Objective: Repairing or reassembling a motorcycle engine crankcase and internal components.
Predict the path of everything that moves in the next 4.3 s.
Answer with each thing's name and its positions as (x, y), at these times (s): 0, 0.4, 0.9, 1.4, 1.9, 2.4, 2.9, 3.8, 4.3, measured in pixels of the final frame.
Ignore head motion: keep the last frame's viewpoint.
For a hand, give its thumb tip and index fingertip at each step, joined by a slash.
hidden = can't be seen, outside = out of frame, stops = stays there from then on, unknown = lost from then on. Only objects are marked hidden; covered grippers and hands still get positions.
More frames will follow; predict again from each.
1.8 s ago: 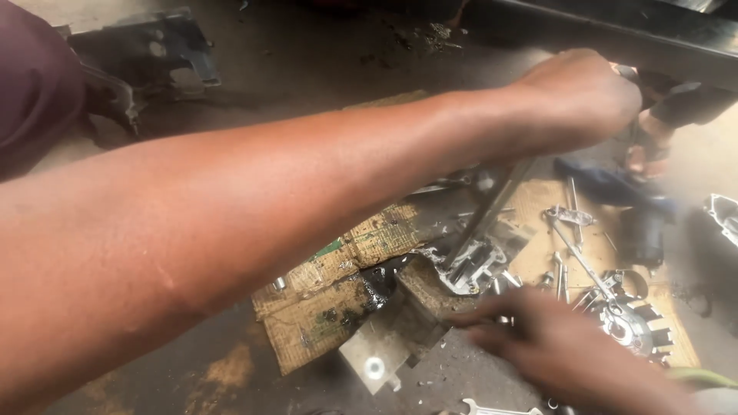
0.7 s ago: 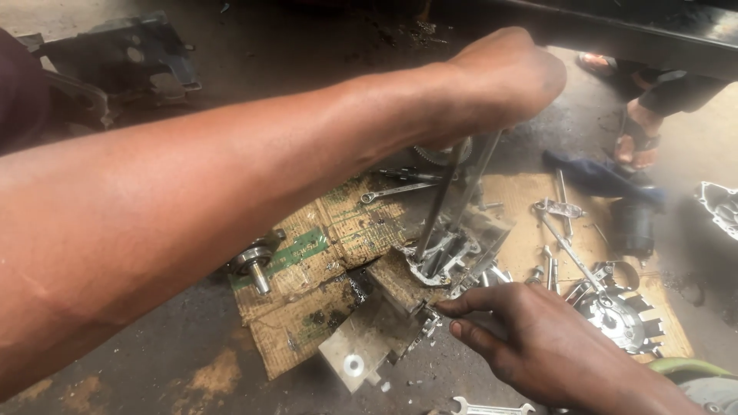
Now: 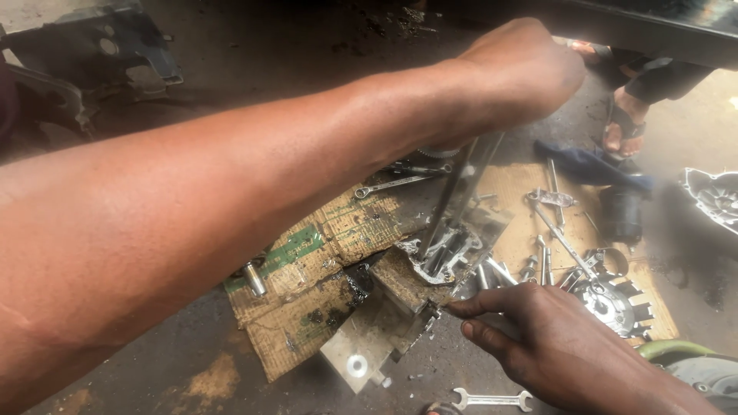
flat metal scraper blade: (452, 312) (449, 310) (441, 296) (479, 302) (443, 311) (437, 309) (450, 312) (444, 300) (433, 283)
left hand: (562, 68)/(550, 105) (562, 71)/(550, 108) (551, 73)/(545, 93) (542, 69)/(530, 96) (544, 68)/(534, 100) (549, 51)/(536, 79) (539, 64)/(523, 89) (529, 59)/(519, 93) (540, 65)/(523, 87)
right hand: (467, 337)/(458, 319) (462, 332)/(461, 318) (458, 304)/(444, 298) (464, 315)/(471, 296) (453, 331)/(448, 316) (449, 326)/(441, 315) (462, 327)/(458, 315) (438, 318)/(422, 288) (449, 326)/(431, 283)

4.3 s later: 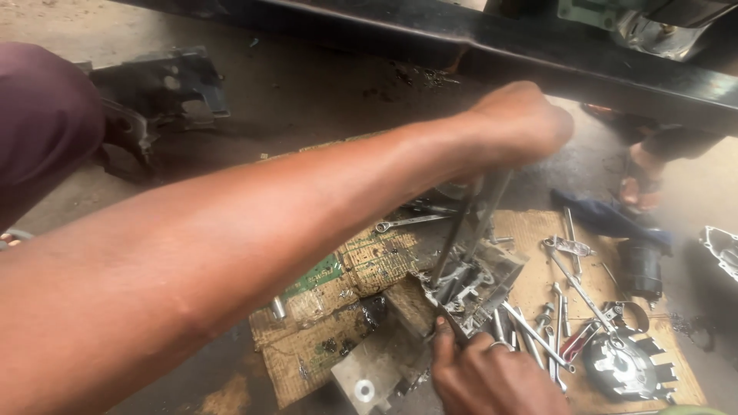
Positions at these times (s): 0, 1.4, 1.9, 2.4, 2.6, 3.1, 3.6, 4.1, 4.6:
engine crankcase half with long studs: (429, 311) (421, 323) (419, 329) (430, 327) (423, 324) (421, 328) (420, 324) (421, 324) (425, 317)
flat metal scraper blade: (446, 319) (430, 313) (430, 300) (450, 309) (427, 294) (435, 312) (413, 292) (419, 295) (431, 303)
left hand: (549, 128)/(535, 145) (582, 141)/(588, 147) (621, 177)/(613, 168) (593, 142)/(597, 137) (592, 146)/(579, 151) (616, 174)/(591, 183) (592, 147)/(588, 151) (577, 150)/(553, 159) (561, 133)/(549, 159)
right hand: (461, 363)/(444, 319) (478, 349)/(437, 324) (466, 327)/(444, 310) (477, 339)/(466, 309) (452, 337)/(435, 300) (488, 366)/(445, 318) (448, 337)/(417, 288) (429, 320)/(421, 294) (453, 325)/(427, 296)

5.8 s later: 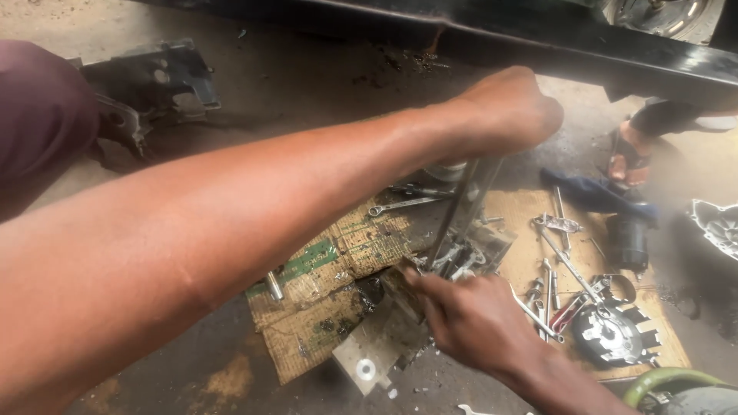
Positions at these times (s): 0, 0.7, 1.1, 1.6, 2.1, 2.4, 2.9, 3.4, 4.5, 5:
engine crankcase half with long studs: (417, 295) (432, 296) (432, 299) (442, 307) (430, 278) (422, 266) (423, 270) (476, 277) (611, 214) (588, 190)
flat metal scraper blade: (407, 271) (457, 291) (472, 300) (563, 337) (525, 345) (503, 332) (497, 328) (548, 279) (594, 292) (532, 259)
left hand: (543, 117)/(524, 141) (538, 114)/(521, 135) (538, 112)/(519, 136) (571, 191)/(578, 144) (412, 88)/(426, 101) (375, 79)/(382, 104) (378, 73)/(375, 105) (554, 168)/(558, 162) outside/(676, 65) (491, 195)/(485, 172)
right hand: (426, 294)/(407, 282) (487, 322)/(468, 298) (498, 335)/(482, 314) (576, 357)/(578, 335) (546, 357)/(552, 354) (524, 350)/(528, 340) (513, 340)/(522, 336) (546, 295)/(542, 289) (590, 299)/(588, 301) (538, 268)/(535, 262)

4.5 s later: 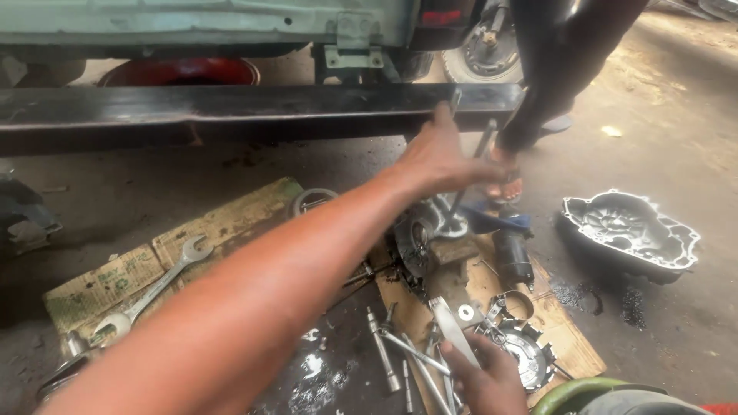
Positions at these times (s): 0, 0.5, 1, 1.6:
engine crankcase half with long studs: (444, 248) (406, 234) stops
flat metal scraper blade: (452, 329) (398, 305) hidden hidden
dark transmission gear shaft: hidden hidden (298, 257) (302, 274)
left hand: (502, 178)/(437, 109) (288, 272)/(290, 246) (170, 286)/(176, 276) (194, 313)/(200, 302)
right hand: (444, 339)/(452, 337) (401, 315)/(404, 307) (317, 266)/(317, 253) (307, 287)/(323, 280)

